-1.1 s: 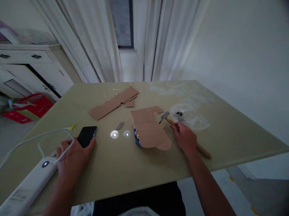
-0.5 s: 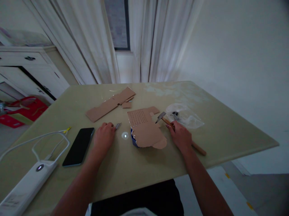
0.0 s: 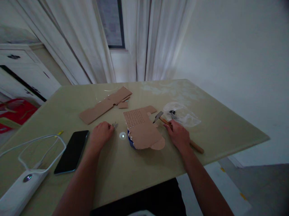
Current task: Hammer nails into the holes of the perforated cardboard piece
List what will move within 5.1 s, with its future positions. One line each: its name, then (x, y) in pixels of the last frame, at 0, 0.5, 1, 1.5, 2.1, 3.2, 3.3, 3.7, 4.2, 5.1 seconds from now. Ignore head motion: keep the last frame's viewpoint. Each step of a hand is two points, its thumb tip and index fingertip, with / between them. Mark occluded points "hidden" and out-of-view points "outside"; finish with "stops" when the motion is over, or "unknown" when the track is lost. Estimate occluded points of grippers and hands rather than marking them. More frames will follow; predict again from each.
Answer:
hammer with wooden handle: (167, 123) (169, 122) (166, 93) (157, 95) (156, 99) (153, 106) (153, 106) (152, 107) (149, 112) (148, 112)
small metal nail: (113, 126) (130, 116) (135, 123) stops
left hand: (111, 127)/(110, 130) (130, 116)/(130, 115) (132, 122)/(132, 122) (132, 124)/(132, 123) (131, 124)/(133, 123) (132, 123)/(134, 123) (133, 123)/(133, 123) (134, 123)/(135, 124) stops
right hand: (165, 124)/(168, 125) (168, 124)/(170, 125) (162, 96)/(172, 105) (153, 98)/(161, 103) (153, 102)/(159, 106) (150, 109)/(156, 110) (150, 109)/(156, 110) (150, 110)/(156, 112) (148, 115)/(152, 115) (147, 114)/(151, 114)

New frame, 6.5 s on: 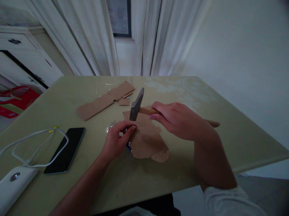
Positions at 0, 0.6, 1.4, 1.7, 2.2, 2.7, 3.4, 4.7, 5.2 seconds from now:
hammer with wooden handle: (152, 112) (150, 116) (151, 113) (149, 117) (151, 113) (151, 116) (150, 115) (151, 115) (153, 114)
left hand: (134, 127)/(136, 126) (134, 127)/(135, 127) (134, 127)/(136, 127) (134, 128)/(136, 129) (134, 128)/(135, 128) (133, 128)/(135, 129) (134, 128)/(135, 129) (135, 129)/(136, 128) (139, 136)/(137, 122)

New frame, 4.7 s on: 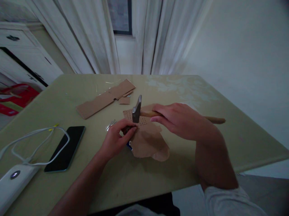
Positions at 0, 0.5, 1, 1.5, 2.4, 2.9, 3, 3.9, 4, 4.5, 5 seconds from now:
hammer with wooden handle: (153, 114) (154, 113) (152, 116) (149, 119) (150, 118) (152, 121) (150, 119) (196, 100) (201, 101) (207, 105) (203, 108)
left hand: (136, 128)/(137, 127) (139, 135)/(137, 120) (140, 135)/(138, 121) (140, 135)/(138, 124) (141, 135)/(138, 122) (141, 137)/(136, 115) (141, 137)/(136, 114) (112, 119)/(111, 120) (109, 121)/(108, 123) (108, 123)/(108, 126) (107, 124)/(108, 126)
right hand: (150, 118)/(154, 117) (151, 118)/(155, 118) (149, 120)/(153, 120) (149, 122)/(153, 122) (149, 120)/(152, 120) (151, 123)/(154, 122) (149, 122)/(149, 120) (192, 100)/(186, 104) (196, 103)/(190, 106) (201, 105)/(197, 109) (191, 105)/(190, 116)

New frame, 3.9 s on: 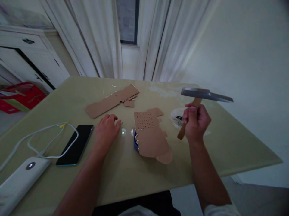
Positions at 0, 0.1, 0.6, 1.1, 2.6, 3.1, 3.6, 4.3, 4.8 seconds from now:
hammer with wooden handle: (196, 105) (199, 106) (204, 110) (200, 112) (165, 123) (164, 124) (165, 127) stops
small metal nail: hidden hidden (116, 126) (115, 126) (128, 117) (133, 121) (134, 119) (136, 121) (137, 121)
left hand: (118, 119)/(117, 120) (115, 121)/(114, 123) (114, 123)/(114, 126) (113, 124)/(113, 126) (129, 118)/(127, 118) (134, 120)/(133, 122) (136, 120)/(134, 121) (136, 121)/(136, 122) (138, 122)/(136, 122)
right hand: (192, 105)/(187, 108) (195, 107)/(190, 110) (199, 109)/(196, 113) (191, 109)/(189, 119) (163, 126)/(173, 130) (162, 128)/(171, 132) (164, 131)/(170, 134) stops

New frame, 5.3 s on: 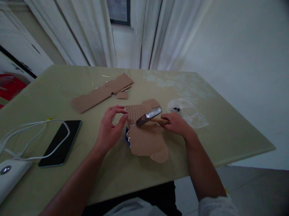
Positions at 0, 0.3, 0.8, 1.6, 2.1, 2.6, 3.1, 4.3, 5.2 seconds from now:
hammer with wooden handle: (159, 121) (160, 119) (172, 107) (188, 103) (191, 102) (190, 102) (188, 105) (168, 112) (168, 111)
small metal nail: (126, 113) (131, 117) (137, 121) (138, 121) (138, 121) (138, 121) (140, 121) stops
left hand: (126, 115)/(126, 114) (129, 117)/(129, 116) (134, 121)/(136, 118) (136, 122)/(138, 120) (136, 122)/(138, 121) (136, 122)/(138, 121) (139, 123)/(140, 122) stops
right hand: (160, 124)/(165, 126) (162, 122)/(167, 125) (165, 110)/(175, 118) (171, 103)/(178, 116) (174, 102)/(180, 115) (174, 102)/(180, 115) (174, 104)/(177, 113) (162, 118)/(180, 123) (160, 118)/(177, 123)

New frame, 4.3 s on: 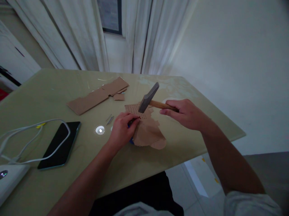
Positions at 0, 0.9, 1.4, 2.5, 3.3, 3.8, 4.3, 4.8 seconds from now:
hammer with wooden handle: (163, 106) (163, 106) (163, 106) (159, 113) (156, 114) (154, 114) (168, 93) (182, 96)
left hand: (138, 119)/(140, 119) (138, 119)/(140, 119) (138, 119)/(140, 119) (143, 124)/(139, 117) (144, 125)/(137, 112) (142, 124)/(136, 111) (133, 114)/(126, 105) (134, 114)/(133, 117)
right hand: (159, 111)/(173, 115) (157, 112)/(171, 116) (158, 111)/(172, 115) (156, 117)/(166, 120) (155, 118)/(165, 121) (151, 118)/(162, 121) (163, 96)/(170, 106) (177, 98)/(174, 107)

